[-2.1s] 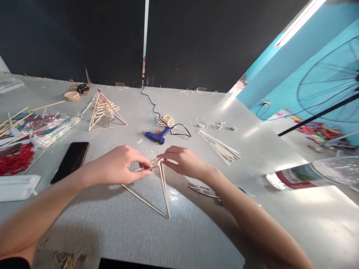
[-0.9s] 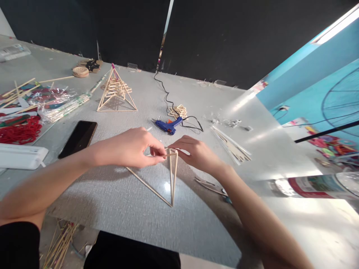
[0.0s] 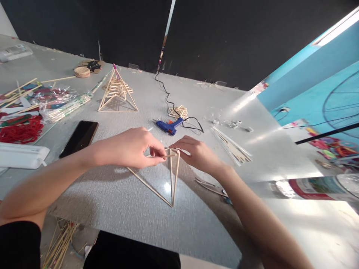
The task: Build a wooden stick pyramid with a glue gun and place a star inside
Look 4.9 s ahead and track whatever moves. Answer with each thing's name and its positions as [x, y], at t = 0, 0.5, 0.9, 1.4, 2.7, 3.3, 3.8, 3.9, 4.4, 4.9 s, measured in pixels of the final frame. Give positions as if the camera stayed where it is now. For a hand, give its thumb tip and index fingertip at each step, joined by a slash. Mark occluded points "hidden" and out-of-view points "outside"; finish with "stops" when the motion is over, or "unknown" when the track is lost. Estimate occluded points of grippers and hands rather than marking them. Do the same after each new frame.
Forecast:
long single wooden stick: [153, 156] [136, 155] [146, 158] hidden [122, 137] stops
left hand: [162, 160]/[165, 163] [145, 152]/[146, 155] [158, 156]/[158, 160] unknown

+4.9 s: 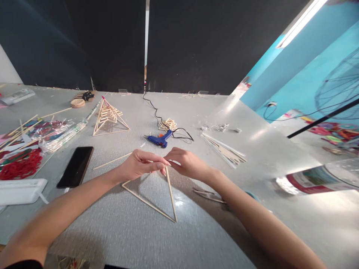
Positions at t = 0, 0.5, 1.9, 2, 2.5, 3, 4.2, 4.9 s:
left hand: [166, 167]/[169, 169] [168, 167]/[166, 172] [172, 158]/[174, 172] [173, 161]/[177, 170] [177, 164]/[177, 170] [175, 156]/[180, 167] [176, 168]/[179, 169] [174, 168]/[175, 168]
right hand: [167, 162]/[163, 165] [167, 162]/[162, 165] [167, 160]/[164, 165] [167, 161]/[164, 166] [167, 160]/[165, 165] [167, 160]/[169, 166] [167, 162]/[164, 166] [173, 159]/[166, 159]

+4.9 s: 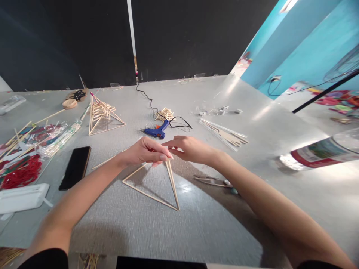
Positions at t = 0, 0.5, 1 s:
unfinished triangular stick frame: [158, 182] [160, 181] [166, 169]
right hand: [170, 151]/[163, 151] [179, 135]/[170, 130] [164, 128]/[158, 128]

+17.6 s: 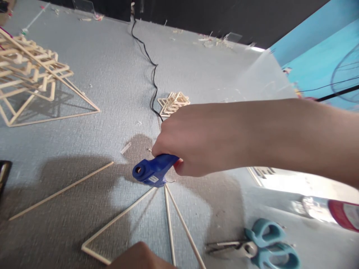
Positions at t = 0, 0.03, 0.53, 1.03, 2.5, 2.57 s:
blue hot glue gun: [155, 169] [156, 169] [182, 120] [188, 145] [226, 196] [226, 196]
right hand: [176, 161]/[180, 160] [176, 160]/[180, 159] [198, 131]/[191, 116] [200, 163]/[194, 145] [254, 217]/[235, 196] [267, 234]/[241, 209]

